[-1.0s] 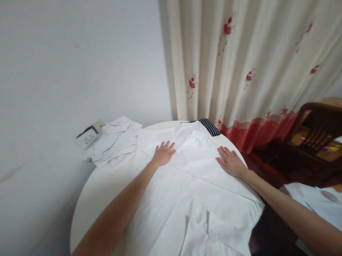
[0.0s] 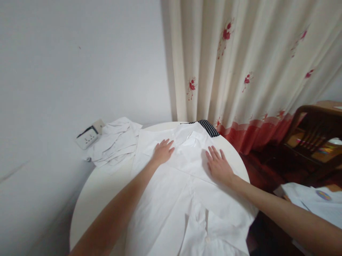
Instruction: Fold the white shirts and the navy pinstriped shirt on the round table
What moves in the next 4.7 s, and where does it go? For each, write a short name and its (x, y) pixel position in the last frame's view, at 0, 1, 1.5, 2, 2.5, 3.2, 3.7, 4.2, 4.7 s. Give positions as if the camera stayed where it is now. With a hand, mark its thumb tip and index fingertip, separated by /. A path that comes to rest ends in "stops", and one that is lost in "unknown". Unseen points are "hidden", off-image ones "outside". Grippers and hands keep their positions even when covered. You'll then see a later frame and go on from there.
white collared shirt: (190, 186) (187, 192) (189, 194) (189, 189) (191, 189) stops
left hand: (170, 148)/(170, 142) (176, 151)/(176, 145) stops
right hand: (208, 164)/(204, 152) (244, 186)/(252, 188) (256, 191)/(259, 191) (206, 159)/(204, 151) (221, 146)/(220, 149) (221, 150)/(224, 154) (228, 144)/(227, 147) (220, 151)/(224, 155) (221, 149)/(223, 154)

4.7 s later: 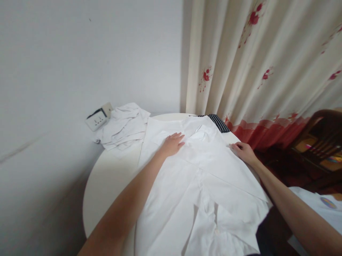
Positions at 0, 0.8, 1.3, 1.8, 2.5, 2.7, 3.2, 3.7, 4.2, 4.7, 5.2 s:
left hand: (181, 142)/(182, 136) (184, 146)/(185, 139) (159, 138)/(155, 137) (153, 137)/(150, 136) (163, 137)/(162, 132) (177, 143)/(177, 136) (177, 143)/(176, 136) (177, 143)/(176, 136) (180, 147)/(177, 139) (180, 230)/(186, 204) (164, 242)/(177, 218)
right hand: (232, 146)/(233, 150) (209, 158)/(206, 147) (211, 158)/(208, 149) (215, 156)/(212, 146) (222, 157)/(224, 148) (210, 157)/(212, 147) (229, 156)/(231, 148) (223, 168)/(219, 157) (224, 169)/(220, 158) (225, 170)/(221, 159) (260, 174)/(251, 171)

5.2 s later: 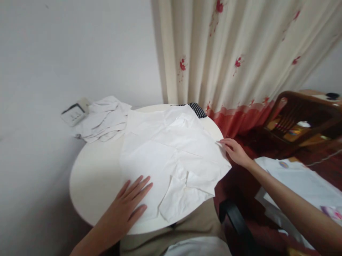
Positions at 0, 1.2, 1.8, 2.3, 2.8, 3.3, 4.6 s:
white collared shirt: (174, 160) (173, 163) (172, 165) (171, 165) (170, 164) (168, 165) (168, 155)
left hand: (143, 203)/(153, 185) (129, 188)/(137, 175) (133, 198)/(145, 184) (132, 202)/(144, 187) (130, 208)/(141, 190) (131, 213)/(142, 194) (146, 191)/(151, 185)
right hand: (223, 146)/(218, 145) (197, 157)/(190, 150) (194, 160)/(188, 151) (194, 160)/(189, 151) (197, 163)/(192, 154) (212, 181)/(202, 172) (192, 177)/(197, 184)

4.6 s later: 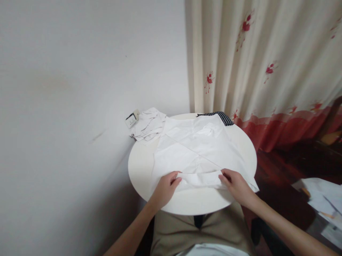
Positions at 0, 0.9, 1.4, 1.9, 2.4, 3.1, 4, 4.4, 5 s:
left hand: (180, 179)/(182, 176) (180, 178)/(175, 185) (174, 186)/(174, 182) (158, 185)/(154, 193) (154, 195)/(153, 198) (153, 188)/(152, 193) (197, 186)/(200, 171) (202, 189)/(206, 172) (199, 190)/(206, 178)
right hand: (219, 175)/(224, 183) (234, 183)/(228, 180) (247, 184)/(246, 184) (248, 177)/(250, 185) (251, 184)/(252, 183) (250, 176)/(251, 180) (206, 181)/(199, 168) (209, 181)/(202, 167) (212, 175)/(207, 166)

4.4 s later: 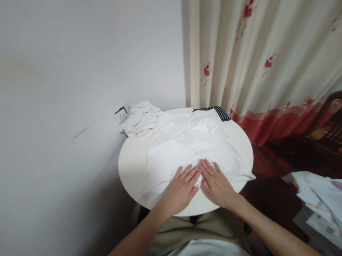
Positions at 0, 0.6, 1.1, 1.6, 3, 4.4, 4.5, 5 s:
left hand: (198, 188)/(203, 171) (195, 190)/(203, 177) (195, 185)/(199, 171) (198, 200)/(201, 179) (179, 199)/(185, 177) (148, 200)/(158, 187) (144, 200)/(156, 189) (142, 196)/(151, 188)
right hand: (206, 180)/(198, 165) (208, 174)/(203, 164) (198, 178)/(196, 164) (201, 179)/(193, 163) (208, 181)/(203, 164) (249, 185)/(237, 176) stops

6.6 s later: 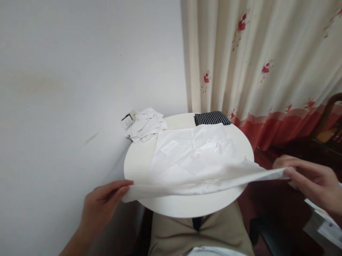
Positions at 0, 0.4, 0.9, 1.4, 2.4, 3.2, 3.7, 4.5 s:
white collared shirt: (197, 164) (197, 158) (196, 157) (196, 158) (195, 156) stops
left hand: (126, 185)/(129, 184) (151, 148)/(152, 150) (160, 148)/(160, 151) (155, 152)/(154, 158) (196, 158)/(196, 148) (170, 156)/(172, 151) (161, 151)/(161, 152) (198, 155)/(199, 146)
right hand: (285, 171)/(280, 172) (239, 136)/(239, 138) (228, 141)/(229, 143) (238, 142)/(238, 145) (197, 155)/(195, 146) (223, 146)/(220, 144) (225, 141)/(226, 143) (199, 153)/(196, 144)

